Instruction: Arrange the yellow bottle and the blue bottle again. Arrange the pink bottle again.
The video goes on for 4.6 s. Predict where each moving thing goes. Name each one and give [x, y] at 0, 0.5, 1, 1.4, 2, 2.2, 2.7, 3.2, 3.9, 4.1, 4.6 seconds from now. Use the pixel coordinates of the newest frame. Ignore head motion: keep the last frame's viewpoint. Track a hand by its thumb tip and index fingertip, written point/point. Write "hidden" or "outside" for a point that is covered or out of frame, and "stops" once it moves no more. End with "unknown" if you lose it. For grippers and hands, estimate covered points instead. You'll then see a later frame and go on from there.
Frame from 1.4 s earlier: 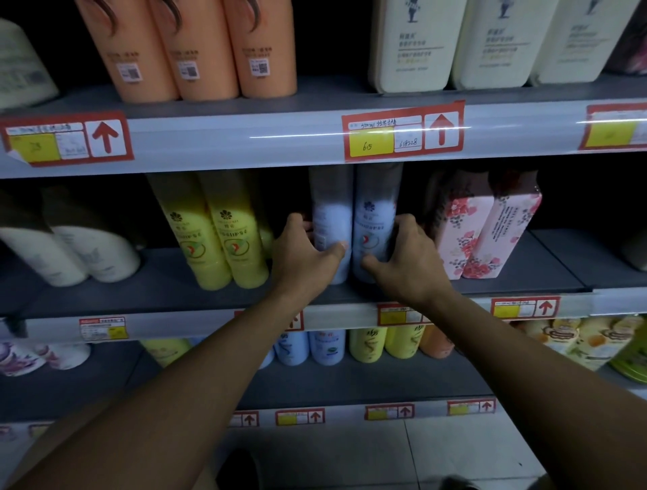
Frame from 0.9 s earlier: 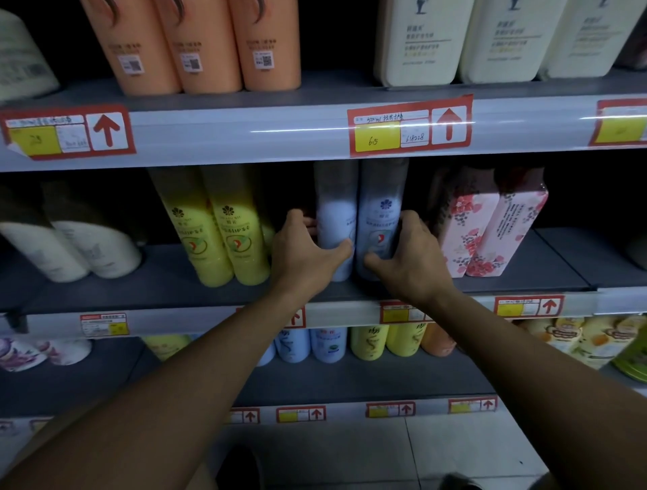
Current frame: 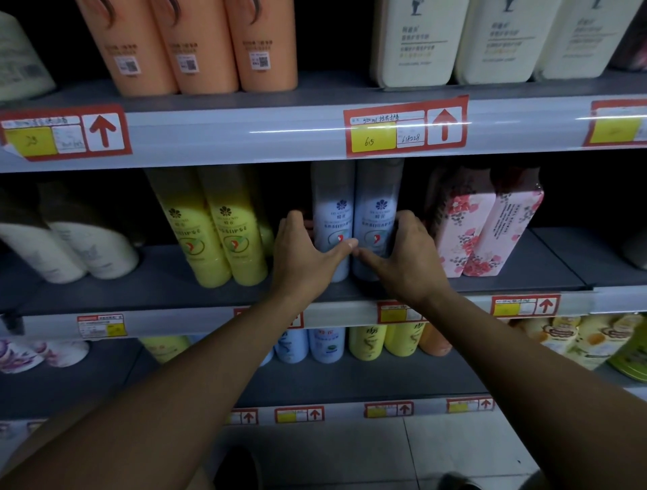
left hand: [357, 239]/[315, 228] [347, 239]/[315, 226] [349, 243]/[317, 224] [345, 254]/[305, 214] [414, 255]/[405, 232] [449, 260]/[438, 234] [458, 259]/[429, 218] [463, 253]/[428, 218] [479, 247]/[433, 223] [473, 257]/[435, 223] [465, 256]/[431, 222]
right hand: [355, 250]/[386, 226] [355, 251]/[386, 226] [354, 250]/[387, 226] [361, 252]/[394, 218] [437, 249]/[454, 237] [477, 236]/[508, 234] [484, 252]/[531, 218] [472, 249]/[509, 214] [479, 252]/[510, 214] [489, 255]/[517, 215] [491, 248]/[520, 216]

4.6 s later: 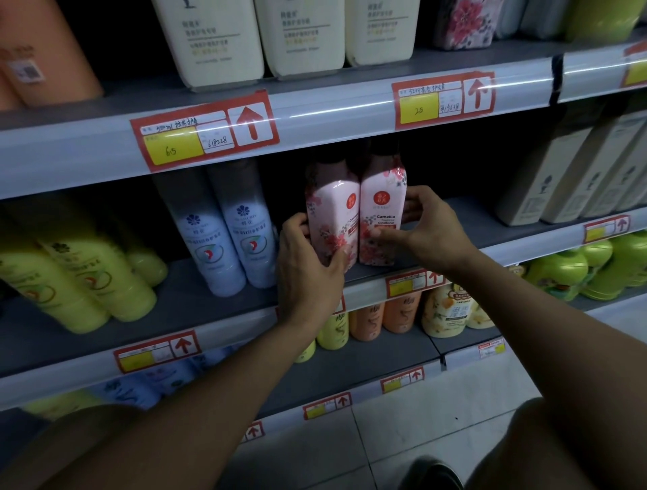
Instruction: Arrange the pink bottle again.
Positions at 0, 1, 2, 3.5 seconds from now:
left hand: [349, 246]/[310, 218] [329, 251]/[310, 206] [347, 238]/[325, 215] [321, 273]/[316, 252]
right hand: [371, 233]/[395, 198] [375, 226]/[385, 199] [371, 229]/[378, 204] [374, 246]/[383, 252]

